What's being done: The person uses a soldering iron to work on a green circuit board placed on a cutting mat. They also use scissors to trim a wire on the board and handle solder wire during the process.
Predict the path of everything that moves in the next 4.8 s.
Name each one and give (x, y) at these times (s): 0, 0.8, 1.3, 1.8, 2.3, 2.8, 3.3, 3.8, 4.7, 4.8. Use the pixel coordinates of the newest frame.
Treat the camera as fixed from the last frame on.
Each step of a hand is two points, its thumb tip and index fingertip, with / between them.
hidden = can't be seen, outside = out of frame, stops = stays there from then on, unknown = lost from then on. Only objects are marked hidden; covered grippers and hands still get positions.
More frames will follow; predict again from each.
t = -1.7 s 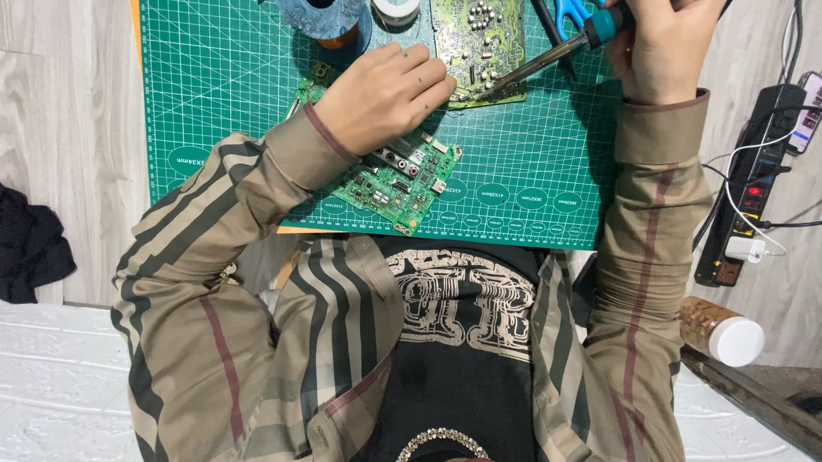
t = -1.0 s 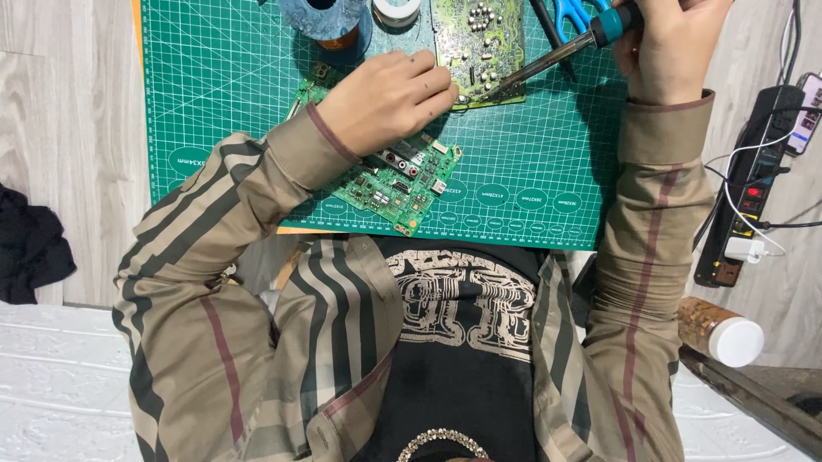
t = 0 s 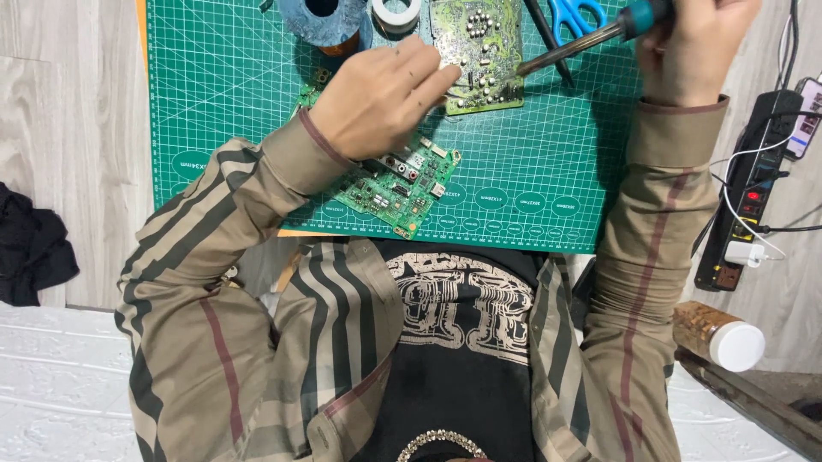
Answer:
teal soldering iron: (635, 19) outside outside (808, 1) (805, 2) outside outside outside (674, 82) (653, 117)
yellow-green circuit board: (478, 54) (475, 62) (480, 68) (484, 94) (490, 81) (475, 102) (481, 106) (478, 119) (486, 124) (486, 124)
left hand: (439, 79)/(451, 68) (434, 6)/(455, 25) (443, 6)/(476, 11) (478, 99)/(463, 62) (467, 96)/(453, 61) (490, 136)/(461, 121) (457, 56)/(432, 51) (451, 72)/(425, 71) (410, 40)/(436, 45) (405, 43)/(430, 51)
right hand: outside outside outside outside outside/(745, 1) outside outside outside (681, 67)/(691, 61) (673, 101)/(676, 108)

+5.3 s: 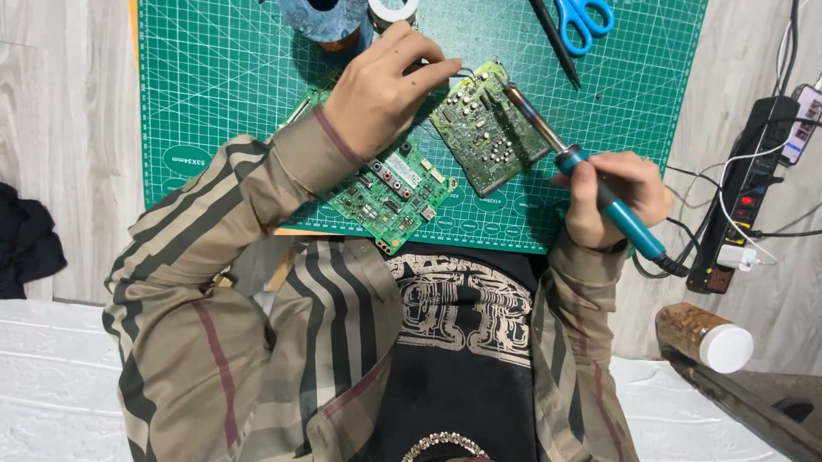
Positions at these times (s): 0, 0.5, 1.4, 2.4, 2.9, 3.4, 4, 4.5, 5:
teal soldering iron: (581, 171) (571, 168) (560, 161) (560, 161) (567, 161) (567, 161) (561, 159) stops
left hand: (430, 60)/(452, 56) (453, 78)/(457, 70) (451, 80)/(456, 74) (447, 76)/(456, 74) (450, 74)/(456, 73) (453, 73)/(459, 60) (445, 82)/(457, 66) stops
right hand: (586, 162)/(593, 164) (570, 162)/(584, 160) (551, 158)/(570, 156) (554, 155)/(572, 155) (568, 156)/(581, 155) (569, 158)/(582, 155) (554, 156)/(573, 154) stops

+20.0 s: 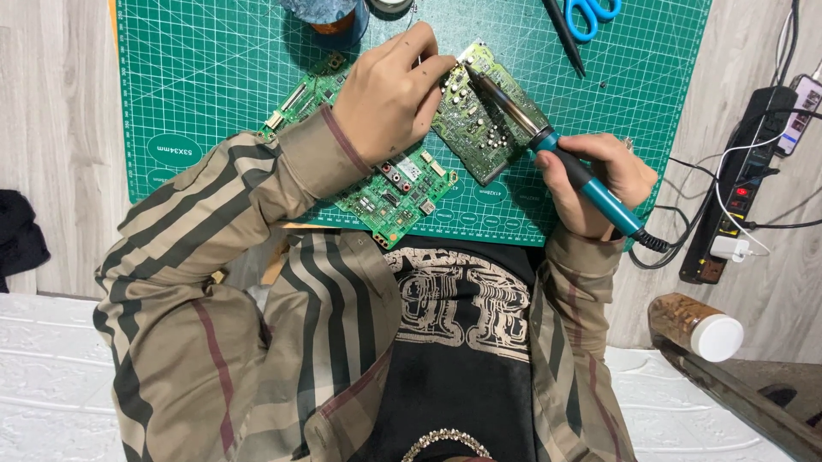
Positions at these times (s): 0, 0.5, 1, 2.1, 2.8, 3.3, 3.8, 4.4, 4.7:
teal soldering iron: (554, 150) (551, 150) (552, 149) outside (636, 37) (589, 112) (582, 109) (570, 115) (571, 115)
right hand: (542, 150)/(563, 145) (540, 149)/(560, 143) (540, 149)/(560, 143) outside outside/(644, 12) (593, 89)/(592, 97) (586, 86)/(588, 95) (574, 93)/(574, 115) (574, 94)/(575, 113)

